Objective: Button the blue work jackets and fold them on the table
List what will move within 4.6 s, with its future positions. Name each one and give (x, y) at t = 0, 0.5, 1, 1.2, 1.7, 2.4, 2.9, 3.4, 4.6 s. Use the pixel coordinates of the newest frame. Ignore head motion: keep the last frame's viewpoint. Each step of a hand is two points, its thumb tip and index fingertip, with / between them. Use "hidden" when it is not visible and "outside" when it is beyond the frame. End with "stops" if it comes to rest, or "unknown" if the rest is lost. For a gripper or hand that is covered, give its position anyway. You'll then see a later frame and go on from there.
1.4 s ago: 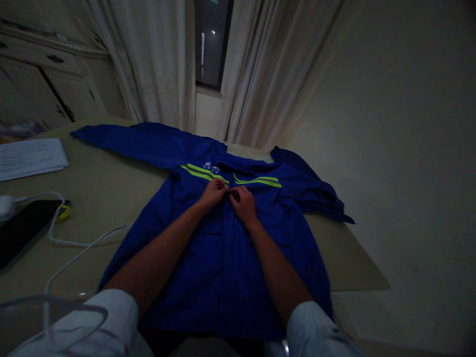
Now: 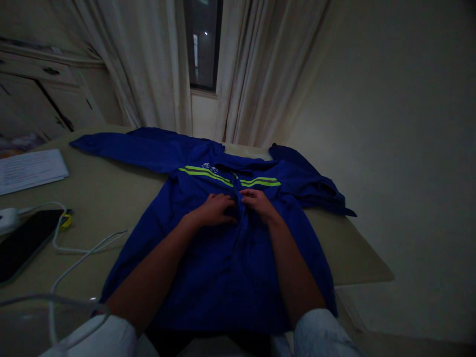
right hand: (241, 200)/(238, 195) (241, 216)/(239, 213) (241, 210)/(239, 201) (238, 208)/(237, 200) (240, 216)/(238, 213) stops

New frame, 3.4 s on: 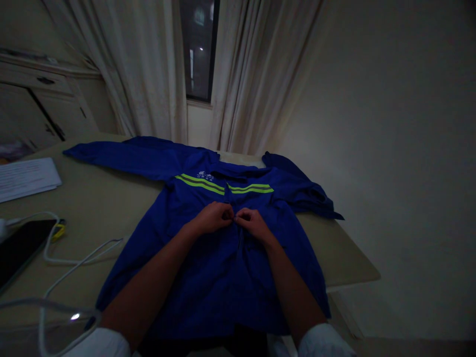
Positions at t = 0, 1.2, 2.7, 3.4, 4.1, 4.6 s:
left hand: (229, 222)/(233, 220) (233, 217)/(233, 218) (236, 211)/(229, 205) (222, 211)/(228, 209) (227, 263)/(229, 265) (227, 262)/(231, 264)
right hand: (234, 219)/(235, 221) (235, 219)/(236, 218) (231, 220)/(235, 214) (241, 248)/(237, 246) (240, 262)/(238, 260) (235, 261)/(234, 259)

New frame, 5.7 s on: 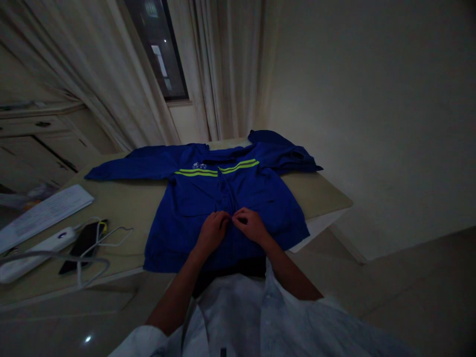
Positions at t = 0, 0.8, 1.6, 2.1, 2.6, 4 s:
left hand: (226, 220)/(230, 220) (227, 219)/(230, 217) (225, 223)/(231, 215) (228, 216)/(233, 212) (230, 215)/(232, 211) (225, 211)/(226, 206)

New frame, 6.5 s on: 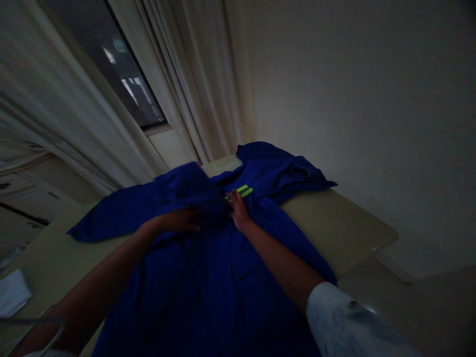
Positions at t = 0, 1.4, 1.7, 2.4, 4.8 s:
blue work jacket with yellow stripes: (219, 258) (218, 249) (224, 242) (218, 249) (208, 291)
left hand: (203, 226)/(205, 215) (184, 199)/(185, 197) (215, 199)/(217, 190) (206, 228)/(200, 215) outside
right hand: (228, 192)/(228, 188) (251, 186)/(246, 187) (249, 183)/(245, 185) (258, 177)/(272, 169) (327, 295)/(333, 260)

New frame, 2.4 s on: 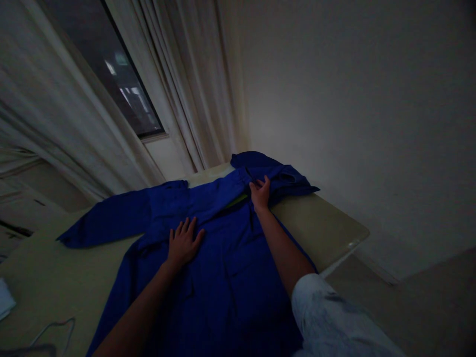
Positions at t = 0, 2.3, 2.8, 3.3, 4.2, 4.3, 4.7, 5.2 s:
blue work jacket with yellow stripes: (212, 250) (205, 283) (209, 325) (197, 229) (211, 343) (211, 333) (237, 321) (282, 179)
left hand: (201, 231)/(195, 218) outside outside (124, 242)/(99, 238) (99, 346)/(111, 333) (121, 319)/(133, 317) (156, 292)/(163, 292) (282, 238)/(287, 231)
right hand: (250, 183)/(263, 175) (309, 285)/(316, 255) (353, 248)/(339, 219) (252, 178)/(263, 168) (337, 297)/(317, 254) (314, 299)/(314, 261) (330, 285)/(321, 251) (265, 118)/(272, 101)

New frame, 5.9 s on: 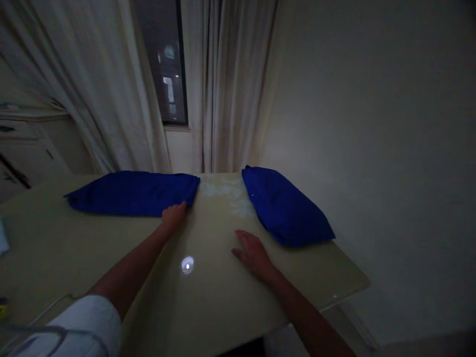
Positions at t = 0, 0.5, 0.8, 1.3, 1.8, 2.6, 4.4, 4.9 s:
blue work jacket with yellow stripes: (138, 193) (209, 246) (209, 244) (196, 328) (208, 271) (210, 264) (199, 262) (193, 256)
left hand: (183, 211)/(186, 209) (190, 229)/(186, 216) (147, 228)/(149, 228) (127, 256)/(129, 248) (168, 221)/(165, 214) (176, 217)/(172, 205) (172, 195)/(171, 194) (186, 191)/(179, 189)
right hand: (233, 247)/(234, 230) (257, 224)/(262, 219) (264, 232)/(262, 211) (254, 261)/(254, 242) (223, 218)/(224, 210) (291, 176)/(296, 169) (218, 227)/(217, 219) (218, 228)/(217, 220)

